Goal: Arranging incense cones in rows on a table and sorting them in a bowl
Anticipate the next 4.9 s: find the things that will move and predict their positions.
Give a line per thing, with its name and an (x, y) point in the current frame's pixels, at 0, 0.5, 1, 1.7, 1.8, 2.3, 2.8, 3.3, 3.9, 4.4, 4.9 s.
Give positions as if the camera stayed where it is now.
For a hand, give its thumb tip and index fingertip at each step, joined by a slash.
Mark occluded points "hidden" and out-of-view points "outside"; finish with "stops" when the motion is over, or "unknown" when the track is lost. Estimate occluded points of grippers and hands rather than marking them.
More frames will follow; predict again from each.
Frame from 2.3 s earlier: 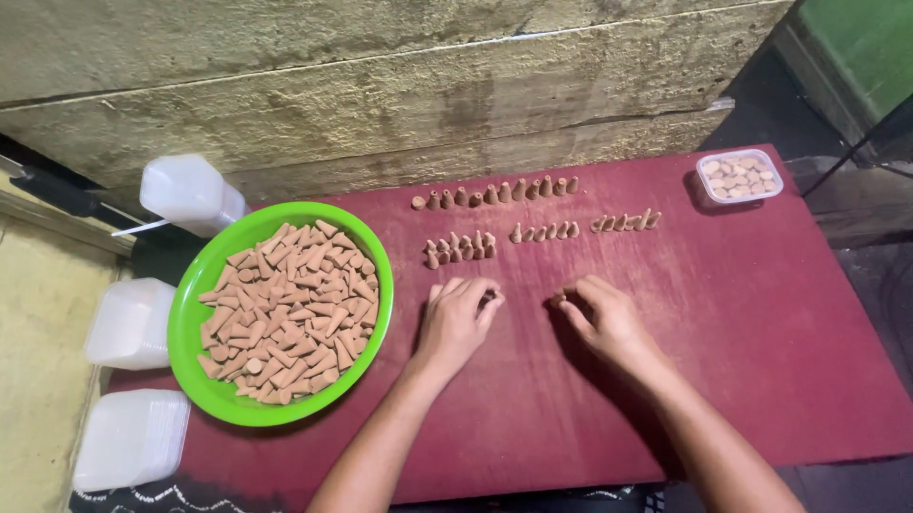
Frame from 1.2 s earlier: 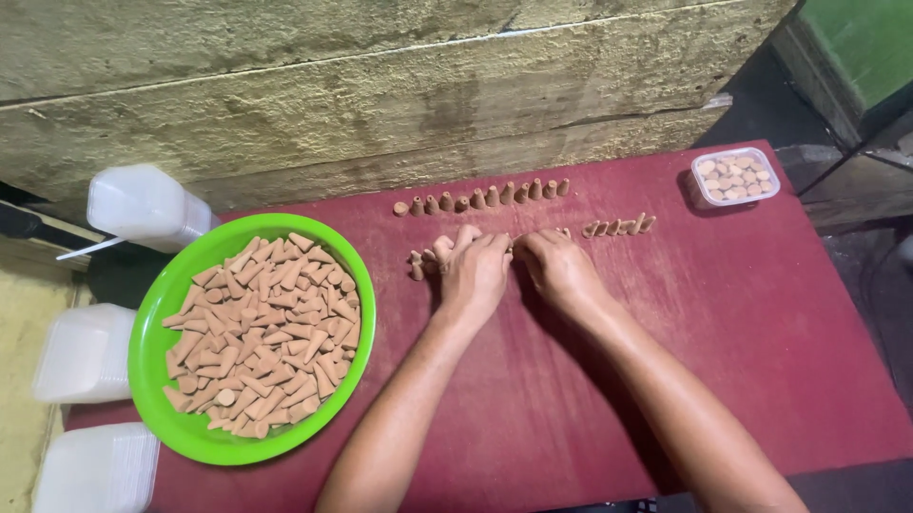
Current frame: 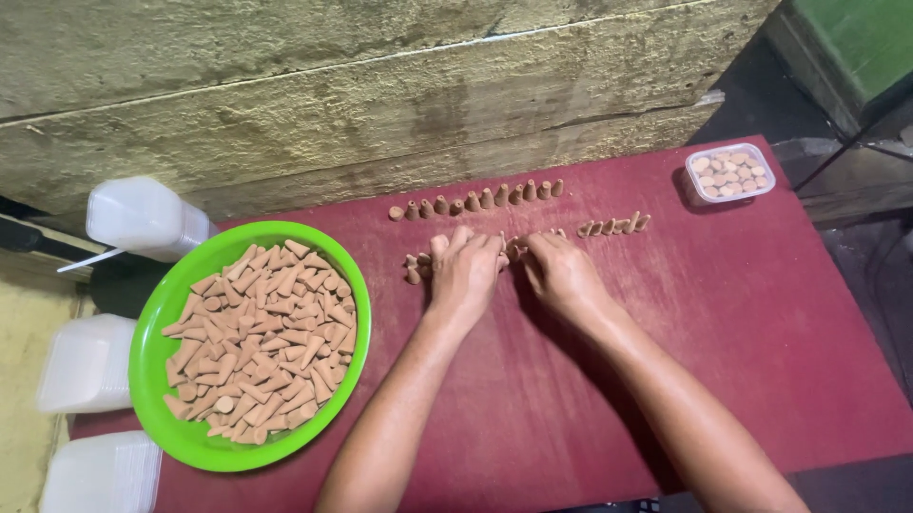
left hand: (505, 264)/(499, 262) (508, 263)/(499, 256) (504, 261)/(501, 258) (405, 421)/(391, 438) (364, 446)/(362, 455) (172, 484)/(181, 471) (279, 311)/(255, 266) (279, 383)/(271, 346) (219, 367)/(204, 345) (149, 382)/(155, 347) (141, 384)/(157, 346)
right hand: (524, 264)/(520, 255) (528, 268)/(525, 257) (531, 265)/(526, 253) (444, 345)/(435, 338) (402, 361)/(403, 354) (287, 310)/(273, 273) (324, 281)/(300, 257) (328, 286)/(308, 268) (313, 299)/(302, 274) (211, 425)/(192, 376) (239, 338)/(239, 310)

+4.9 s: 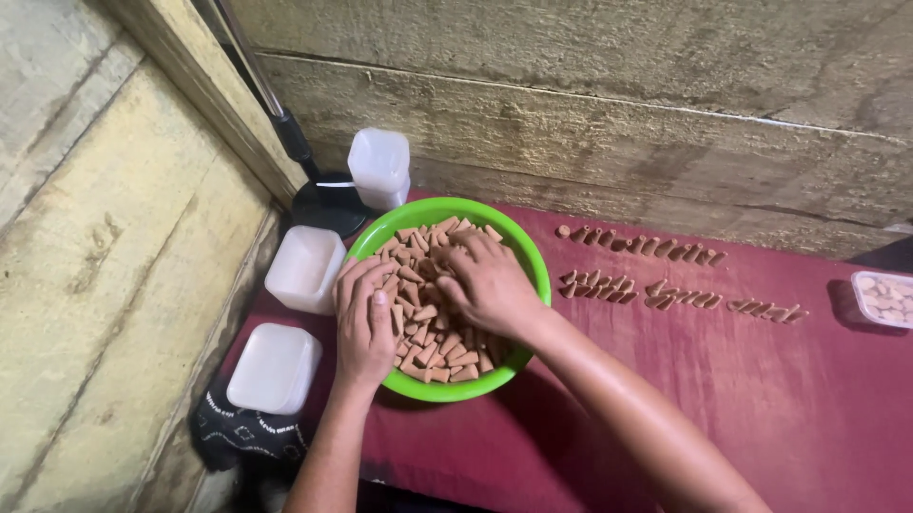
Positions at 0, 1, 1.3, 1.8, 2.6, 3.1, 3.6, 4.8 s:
left hand: (380, 291)/(392, 265) (416, 290)/(406, 255) (470, 287)/(449, 244) (437, 348)/(448, 313) (456, 246)/(447, 236) (480, 308)/(479, 287) (495, 334)/(509, 311) (463, 293)/(454, 257)
right hand: (440, 283)/(440, 261) (475, 282)/(474, 251) (495, 281)/(486, 257) (523, 285)/(509, 244) (535, 289)/(518, 239) stops

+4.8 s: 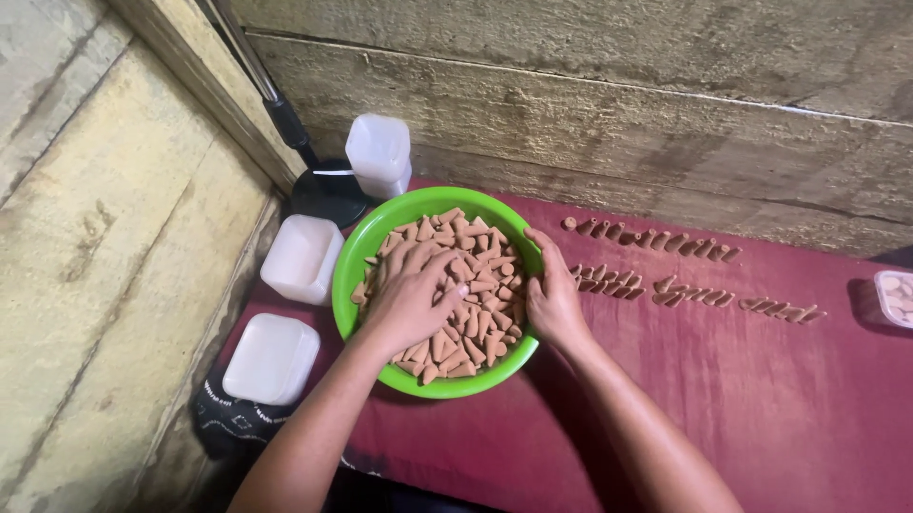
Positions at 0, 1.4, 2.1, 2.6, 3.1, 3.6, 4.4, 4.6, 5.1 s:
left hand: (462, 290)/(455, 253) (455, 281)/(466, 248) (436, 314)/(450, 287) (353, 301)/(371, 269) (351, 305)/(369, 268) (367, 313)/(381, 270) (364, 316)/(382, 265) stops
right hand: (538, 284)/(525, 232) (538, 282)/(525, 232) (537, 284)/(525, 233) (424, 282)/(430, 247) (440, 366)/(427, 303) (421, 286)/(408, 261) (417, 335)/(400, 291) (414, 281)/(420, 256) (425, 331)/(428, 312)

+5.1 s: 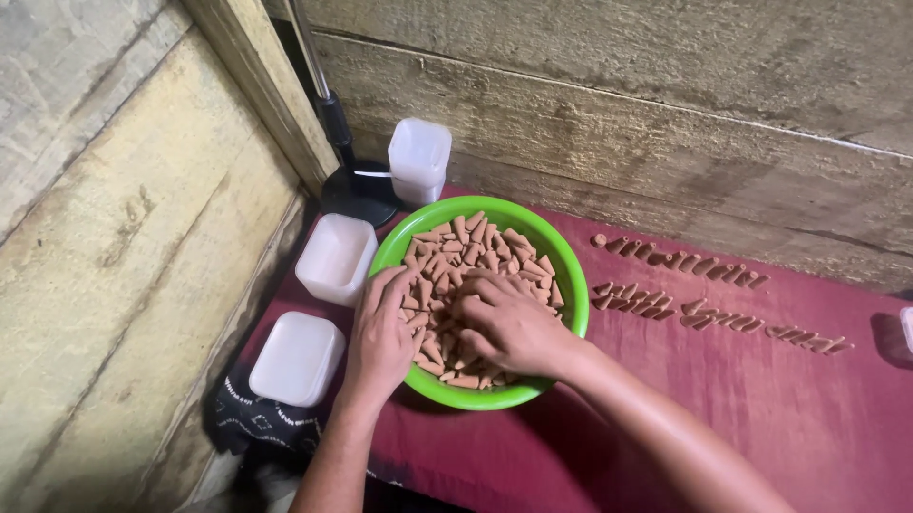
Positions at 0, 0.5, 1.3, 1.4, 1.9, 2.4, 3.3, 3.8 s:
left hand: (394, 320)/(416, 267) (390, 317)/(413, 266) (387, 316)/(411, 266) (388, 316)/(413, 265) (394, 318)/(416, 268) (402, 316)/(426, 277) (491, 341)/(495, 318) (537, 365)/(546, 306)
right hand: (460, 337)/(461, 318) (454, 275)/(457, 235) (500, 316)/(494, 269) (501, 383)/(495, 284) (445, 270)/(455, 251) (548, 264)/(539, 234) (554, 257)/(538, 231) (556, 259)/(552, 227)

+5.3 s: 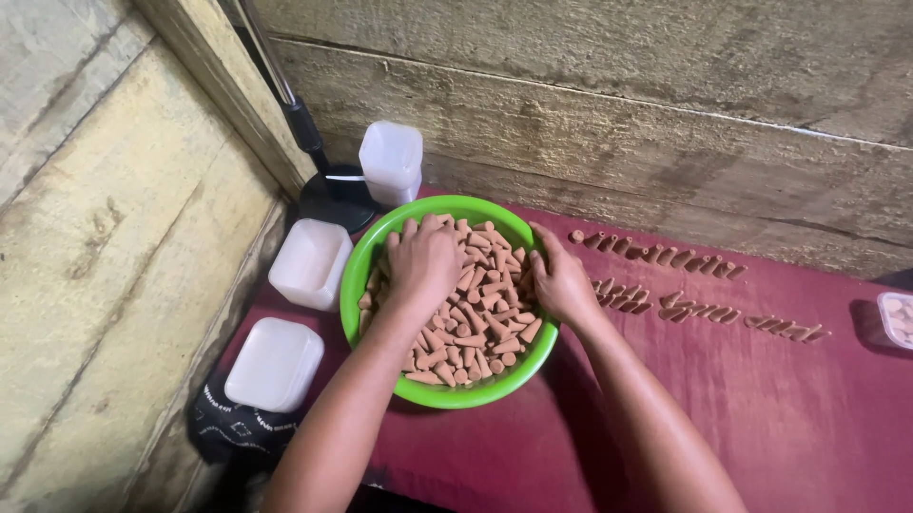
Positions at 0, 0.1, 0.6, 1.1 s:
left hand: (464, 257)/(450, 244) (459, 255)/(449, 250) (409, 319)/(409, 293) (412, 326)/(412, 304)
right hand: (533, 256)/(529, 224) (530, 255)/(525, 224) (523, 268)/(528, 265) (499, 297)/(516, 297)

